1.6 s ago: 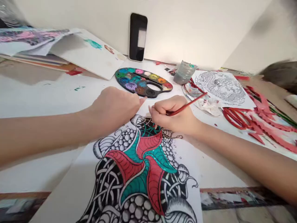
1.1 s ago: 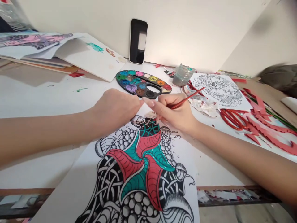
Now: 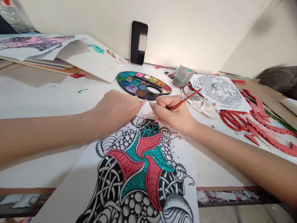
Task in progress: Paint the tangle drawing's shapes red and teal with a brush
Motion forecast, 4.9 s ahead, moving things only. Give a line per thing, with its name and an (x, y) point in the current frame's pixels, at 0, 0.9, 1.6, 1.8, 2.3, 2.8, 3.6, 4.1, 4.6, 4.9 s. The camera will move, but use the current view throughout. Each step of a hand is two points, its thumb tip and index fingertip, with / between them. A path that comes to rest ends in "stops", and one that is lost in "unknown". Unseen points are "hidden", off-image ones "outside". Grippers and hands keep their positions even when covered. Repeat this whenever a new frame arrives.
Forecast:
thin red paintbrush: (178, 105) (175, 105) (174, 106) (174, 106) (174, 106) (173, 106) (177, 105) (178, 102) (180, 75) (164, 33)
left hand: (125, 103)/(126, 111) (126, 103)/(127, 110) (128, 103)/(128, 112) (129, 103)/(128, 112) (129, 103)/(126, 112) (130, 104)/(126, 112) (127, 103)/(125, 112) (134, 104)/(126, 110) (132, 104)/(127, 111) (132, 104)/(129, 112)
right hand: (144, 108)/(171, 115) (140, 108)/(165, 120) (142, 111)/(166, 119) (141, 111)/(166, 120) (144, 109)/(166, 121) (142, 108)/(165, 120) (139, 99)/(170, 115) (158, 73)/(165, 109) (169, 47)/(166, 77) (147, 24)/(155, 45)

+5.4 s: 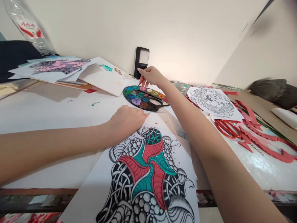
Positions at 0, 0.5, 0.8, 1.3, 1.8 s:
right hand: (134, 67)/(141, 80) (138, 68)/(141, 81) (141, 66)/(144, 78) (140, 81)/(147, 88) (140, 82)/(146, 88)

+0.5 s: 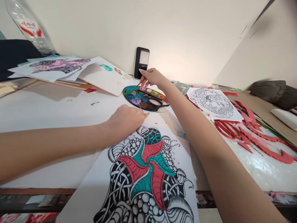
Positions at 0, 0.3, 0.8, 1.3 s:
right hand: (139, 69)/(142, 81) (141, 67)/(144, 78) (141, 81)/(148, 88) (140, 82)/(146, 88)

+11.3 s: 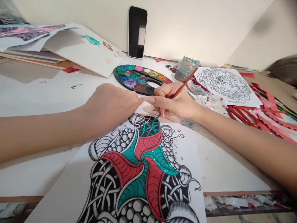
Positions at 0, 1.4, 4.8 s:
right hand: (139, 108)/(171, 107) (148, 105)/(175, 100) (137, 108)/(168, 111)

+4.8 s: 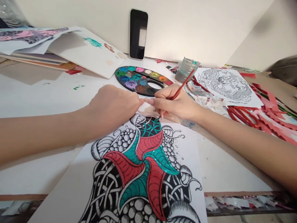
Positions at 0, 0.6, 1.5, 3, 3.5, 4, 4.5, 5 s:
left hand: (131, 101)/(125, 113) (121, 101)/(121, 109) (125, 101)/(120, 111) (132, 103)/(122, 111) (137, 102)/(126, 111) unknown
right hand: (138, 109)/(169, 112) (137, 109)/(171, 109) (138, 108)/(172, 108) (139, 107)/(172, 107) (139, 105)/(172, 106) (143, 105)/(173, 106) (148, 104)/(172, 106) (141, 97)/(173, 106)

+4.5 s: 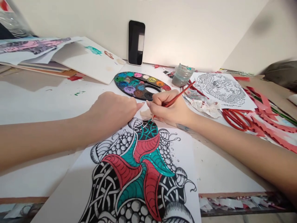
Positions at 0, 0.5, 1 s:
right hand: (145, 109)/(167, 111) (138, 103)/(168, 110) (141, 107)/(167, 112)

